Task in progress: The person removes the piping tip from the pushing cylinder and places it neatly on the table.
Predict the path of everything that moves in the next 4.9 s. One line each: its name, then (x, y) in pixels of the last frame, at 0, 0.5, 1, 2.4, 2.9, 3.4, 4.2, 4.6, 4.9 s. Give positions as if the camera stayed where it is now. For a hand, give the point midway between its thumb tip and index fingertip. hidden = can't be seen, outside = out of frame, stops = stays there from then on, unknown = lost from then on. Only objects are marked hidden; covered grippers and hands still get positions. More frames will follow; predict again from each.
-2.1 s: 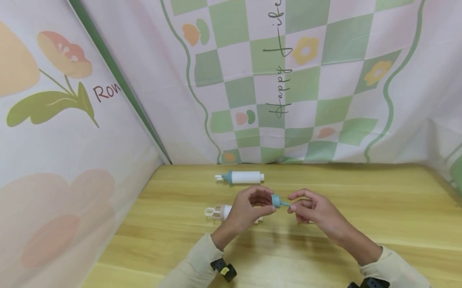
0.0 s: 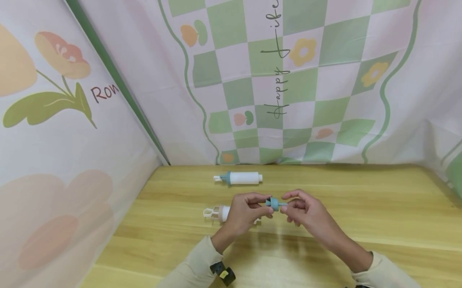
blue piping tip: (278, 204) (278, 204) (276, 204) (278, 197) (279, 188) (282, 184) (293, 173) stops
blue screw ring: (274, 204) (275, 204) (278, 205) (296, 195) (309, 188) (315, 183) (326, 172) stops
left hand: (283, 203) (284, 204) (284, 203) (282, 202) (281, 193) (285, 186) (296, 175) (302, 176) (300, 176)
right hand: (292, 202) (288, 202) (288, 201) (307, 192) (319, 186) (326, 181) (335, 171) (333, 170) (330, 170)

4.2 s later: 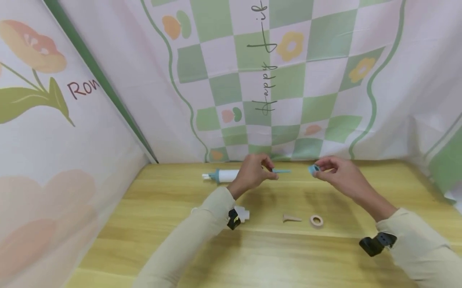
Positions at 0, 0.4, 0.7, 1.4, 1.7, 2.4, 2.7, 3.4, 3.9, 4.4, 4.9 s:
blue piping tip: (282, 171) (285, 170) (285, 170) (287, 173) (289, 175) (291, 179) stops
blue screw ring: (314, 170) (312, 168) (311, 168) (309, 172) (308, 175) (306, 177) stops
left hand: (285, 173) (290, 174) (289, 174) (292, 177) (292, 178) (294, 182) (294, 181) (295, 180) (294, 180) (293, 178) (290, 177)
right hand: (322, 169) (321, 168) (318, 167) (318, 173) (316, 175) stops

